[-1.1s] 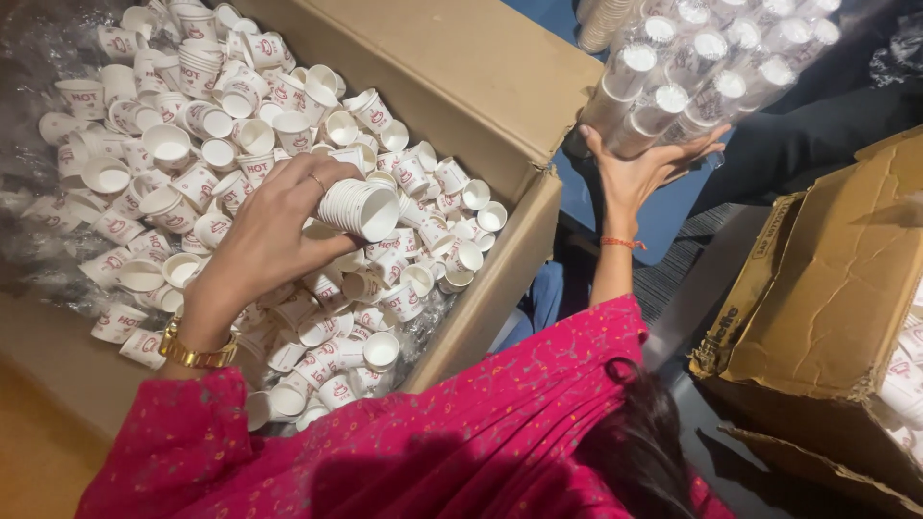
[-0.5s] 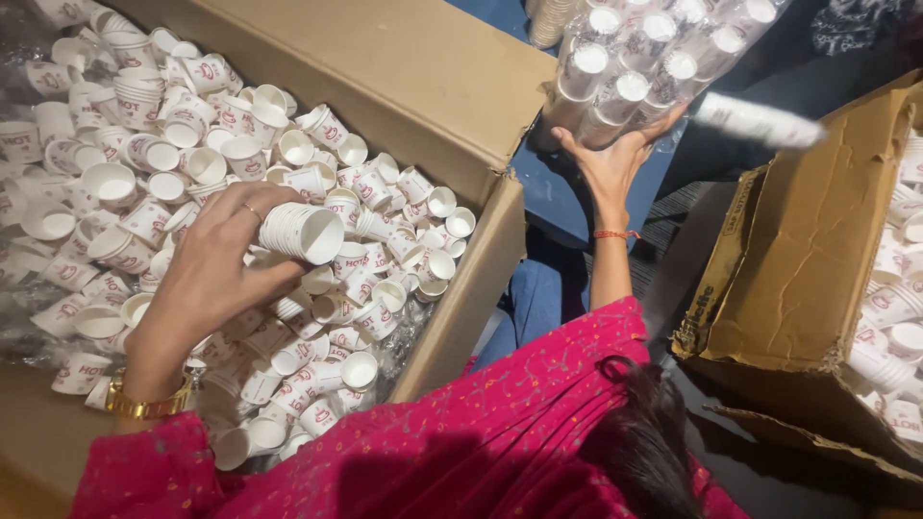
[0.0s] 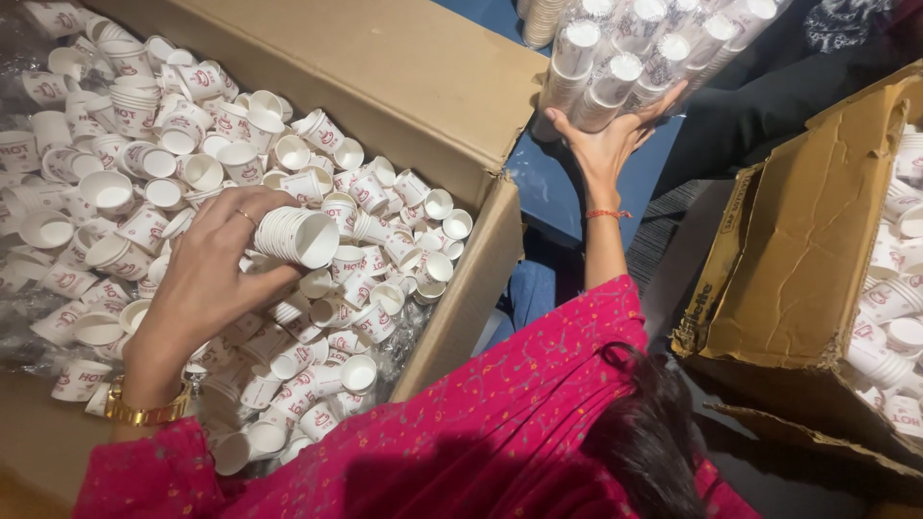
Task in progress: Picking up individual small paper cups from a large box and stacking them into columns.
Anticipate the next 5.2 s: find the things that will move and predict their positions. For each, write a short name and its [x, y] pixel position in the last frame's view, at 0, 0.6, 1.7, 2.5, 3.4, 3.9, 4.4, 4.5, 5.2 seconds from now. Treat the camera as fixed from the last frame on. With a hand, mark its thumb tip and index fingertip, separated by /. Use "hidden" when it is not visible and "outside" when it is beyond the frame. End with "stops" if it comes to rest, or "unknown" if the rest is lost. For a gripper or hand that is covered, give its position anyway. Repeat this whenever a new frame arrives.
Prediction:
stack of nested white paper cups: [296, 236] [293, 236] [290, 238] [292, 230] [329, 281] [349, 218] [345, 224] [346, 223] [357, 214]
plastic-wrapped bundle of cup columns: [642, 58] [655, 55] [651, 28] [600, 55] stops
left hand: [290, 270]/[284, 197] [287, 270]/[279, 197] [288, 272]/[277, 199] [292, 265]/[282, 201] [299, 297]/[310, 240] [264, 255]/[266, 226] [318, 233]/[302, 188] [326, 229]/[315, 196] [273, 188]/[271, 168]
right hand: [551, 111]/[685, 89] [571, 114]/[702, 79] [595, 86]/[715, 34] [611, 91]/[708, 66] [322, 309]/[317, 241] [353, 257]/[359, 204] [348, 260]/[359, 208] [348, 258]/[358, 207] [356, 251]/[369, 201]

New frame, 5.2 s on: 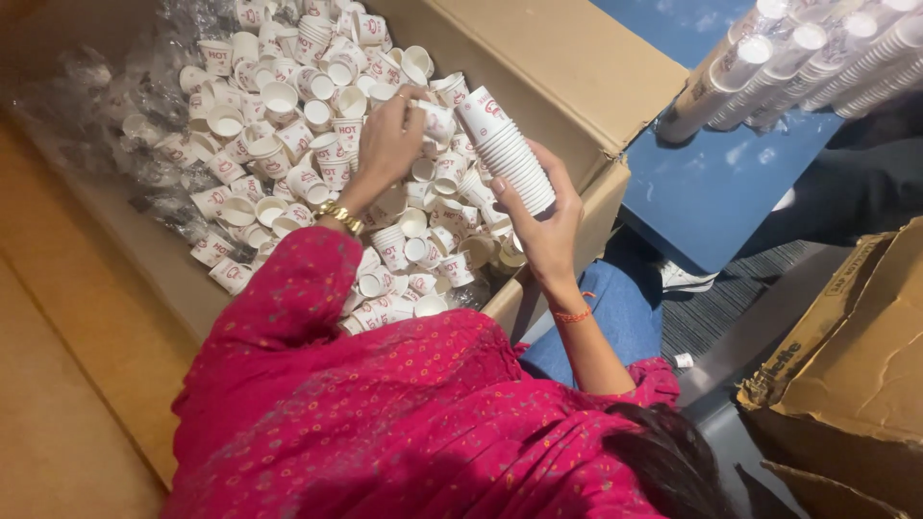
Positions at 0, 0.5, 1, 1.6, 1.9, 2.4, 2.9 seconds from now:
stack of nested white paper cups: [508, 151] [480, 175] [477, 175] [482, 170] [462, 190] [481, 219] [561, 274]
small white paper cup with red print: [436, 123] [433, 130] [442, 143] [453, 134] [427, 163] hidden hidden
small white paper cup with red print: hidden hidden hidden hidden [397, 153] [446, 200] hidden
left hand: [425, 117]/[426, 101] [415, 116]/[424, 95] [413, 130]/[445, 101] [406, 189]/[377, 180] [417, 186]/[415, 120] [436, 238]/[467, 168] [589, 298]/[602, 222]
right hand: [496, 184]/[520, 145] [472, 205]/[489, 161] [470, 214]/[486, 159] [473, 206]/[505, 153] [463, 224]/[483, 169] [470, 253]/[486, 192] [529, 297]/[544, 233]

